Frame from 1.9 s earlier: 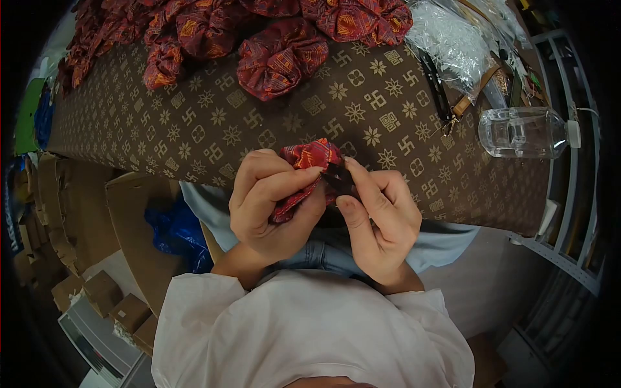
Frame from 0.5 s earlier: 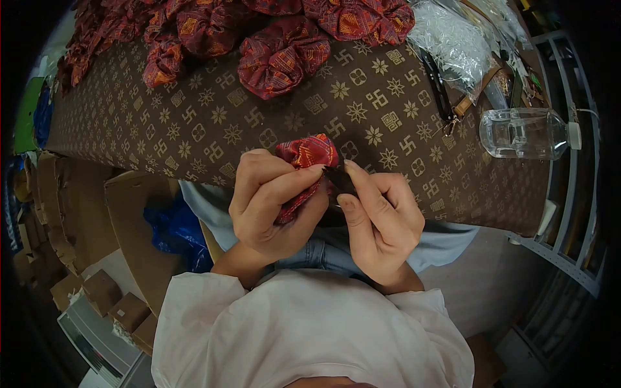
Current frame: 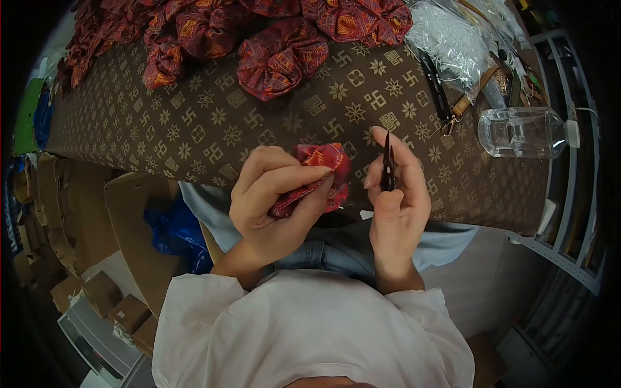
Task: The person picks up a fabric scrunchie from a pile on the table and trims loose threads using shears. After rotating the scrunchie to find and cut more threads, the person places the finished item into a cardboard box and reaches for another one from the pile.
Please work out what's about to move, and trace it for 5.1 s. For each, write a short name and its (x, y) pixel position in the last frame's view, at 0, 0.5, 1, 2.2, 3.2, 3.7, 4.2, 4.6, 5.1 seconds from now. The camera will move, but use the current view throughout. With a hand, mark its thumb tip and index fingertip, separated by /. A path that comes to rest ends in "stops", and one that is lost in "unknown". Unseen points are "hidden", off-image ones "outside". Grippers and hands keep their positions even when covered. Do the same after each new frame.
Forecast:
red patterned scrunchie: (315, 179) (314, 218) (296, 223) hidden hidden hidden hidden hidden hidden
red patterned scrunchie: (281, 58) (281, 58) (281, 58) (281, 58) (337, 167) (321, 153) (325, 163) (326, 154) (354, 162)
black thread snips: (388, 167) (390, 177) (359, 188) (389, 125) (418, 172) (390, 203) (407, 188) (443, 198) (428, 213)
left hand: (324, 182)/(322, 169) (324, 197)/(326, 183) (294, 234)/(295, 185) (143, 180)/(137, 175) (306, 194)/(313, 172) (301, 198)/(319, 178) (297, 197)/(315, 176) (290, 191)/(310, 170) (339, 212)/(331, 175)
right hand: (384, 177)/(376, 148) (363, 176)/(350, 181) (326, 185)/(324, 188) (364, 124)/(352, 120) (380, 183)/(388, 161) (340, 206)/(351, 176) (370, 189)/(371, 186) (408, 204)/(404, 202) (397, 231)/(392, 226)

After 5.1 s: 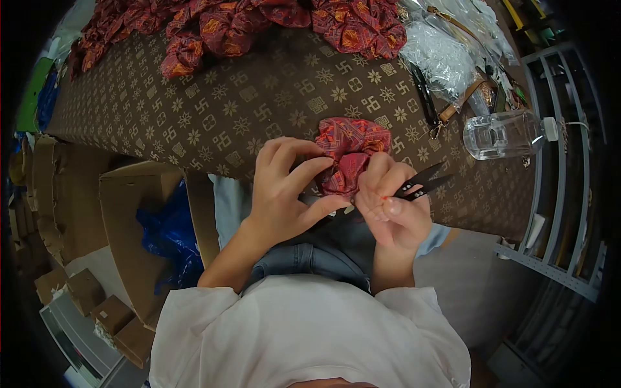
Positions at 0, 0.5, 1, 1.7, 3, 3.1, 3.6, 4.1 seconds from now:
red patterned scrunchie: (351, 154) (363, 143) (355, 145) (344, 165) (327, 156) (326, 155) (321, 157) (316, 172)
black thread snips: (418, 185) (408, 197) (390, 176) (384, 162) (356, 153) (366, 150) (348, 174) (361, 150)
left hand: (337, 196)/(332, 160) (341, 169)/(346, 152) (338, 164)/(336, 146) (338, 180)/(338, 147) (309, 161)/(310, 155) (305, 163)/(307, 160) (301, 154)/(300, 153) (308, 158)/(311, 163)
right hand: (392, 201)/(387, 199) (380, 215)/(380, 211) (363, 169)/(373, 153) (362, 161)/(356, 161) (335, 160)/(332, 163) (342, 156)/(338, 160) (328, 163)/(333, 160) (338, 160)/(337, 158)

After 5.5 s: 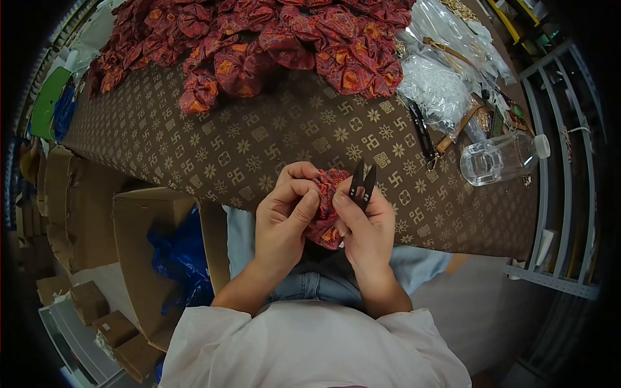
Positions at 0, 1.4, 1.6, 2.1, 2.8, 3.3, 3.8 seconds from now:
red patterned scrunchie: (328, 207) (320, 212) (319, 215) (321, 207) (330, 210) (330, 216) (337, 221)
black thread snips: (361, 188) (359, 190) (358, 191) (366, 185) (368, 185) (382, 179) (416, 164)
left hand: (314, 196)/(321, 197) (312, 197)/(309, 193) (310, 197)/(310, 180) (316, 188)/(320, 183) (329, 206)/(332, 185) (330, 204)/(324, 180) (333, 215)/(330, 202)
right hand: (341, 196)/(338, 198) (326, 200)/(333, 192) (328, 203)/(334, 196) (335, 194)/(339, 187) (341, 191)/(339, 192) (360, 186)/(355, 189) (402, 178)/(400, 165)

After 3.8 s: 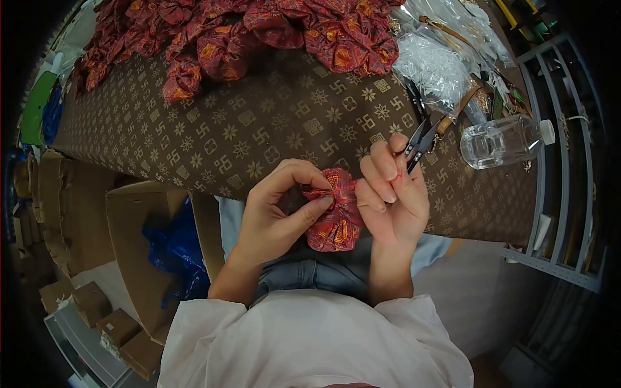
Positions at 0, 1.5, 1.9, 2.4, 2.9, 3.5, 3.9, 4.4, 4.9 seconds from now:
red patterned scrunchie: (332, 210) (333, 191) (334, 198) (333, 204) (330, 205) (331, 200) (331, 200) (331, 202) (333, 205)
black thread snips: (418, 146) (370, 191) (375, 190) (376, 189) (377, 191) (346, 210) (342, 207) stops
left hand: (328, 202)/(324, 189) (326, 200)/(325, 189) (328, 202)/(327, 190) (329, 206)/(327, 189) (325, 202)/(316, 180) (320, 199)/(304, 185) stops
right hand: (403, 161)/(400, 147) (342, 193)/(348, 194) (346, 193)/(353, 195) (350, 189)/(354, 188) (352, 188)/(359, 172) (352, 224)/(354, 200) (344, 221)/(348, 197) stops

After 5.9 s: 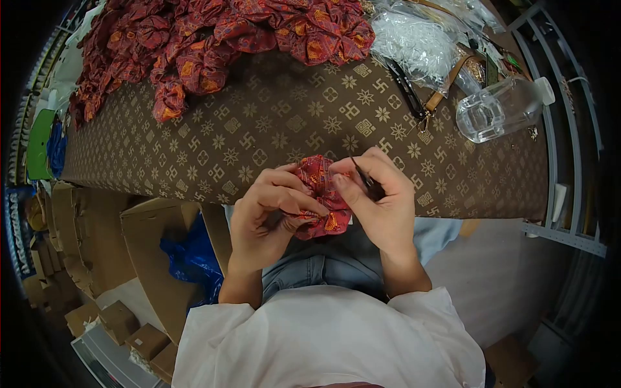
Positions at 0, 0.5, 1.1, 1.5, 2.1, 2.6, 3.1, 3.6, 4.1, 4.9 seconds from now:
red patterned scrunchie: (321, 197) (317, 203) (319, 192) (317, 192) (302, 180) (301, 180) (280, 170) (276, 165) stops
black thread snips: (369, 182) (357, 175) (516, 242) (523, 245) (508, 238) (452, 171) (325, 164) (301, 163) stops
left hand: (309, 209)/(291, 205) (302, 212)/(289, 218) (300, 191)/(274, 185) (291, 180)/(271, 174) (269, 164)/(256, 154) (270, 163)/(263, 151) (271, 166)/(258, 148) (273, 165)/(260, 148) (277, 168)/(263, 150) (278, 167)/(263, 151)
right hand: (339, 181)/(343, 163) (329, 178)/(337, 172) (506, 231)/(506, 229) (522, 236)/(530, 229) (507, 228)/(509, 222) (453, 187)/(450, 161) (311, 171)/(313, 142) (304, 174)/(303, 148) stops

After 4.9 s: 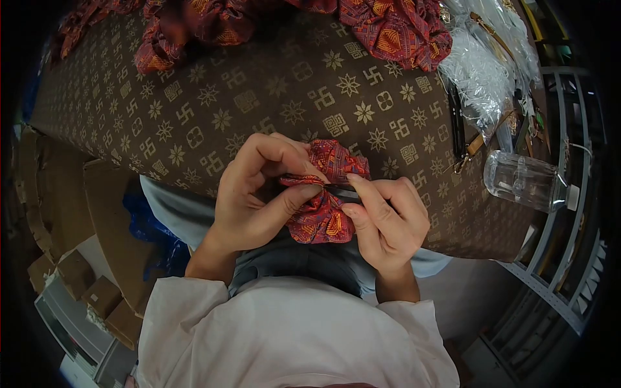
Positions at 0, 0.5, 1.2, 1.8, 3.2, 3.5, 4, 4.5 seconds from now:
red patterned scrunchie: (323, 192) (324, 192) (325, 191) (332, 216) (373, 244) (365, 243) (361, 243) (369, 248)
black thread snips: (343, 192) (343, 193) (342, 194) (389, 191) (420, 216) (428, 216) (410, 249) (428, 233)
left hand: (317, 193)/(302, 166) (317, 192)/(300, 166) (317, 191)/(300, 167) (321, 207)/(301, 183) (344, 218)/(356, 192) (362, 249)/(377, 218) (362, 245)/(379, 228) (367, 248)/(384, 227)
right hand: (346, 204)/(356, 177) (345, 205)/(355, 178) (345, 205)/(356, 179) (352, 207)/(359, 186) (393, 231)/(390, 211) (399, 226)/(402, 207) (386, 238)/(402, 225) (402, 232)/(401, 230)

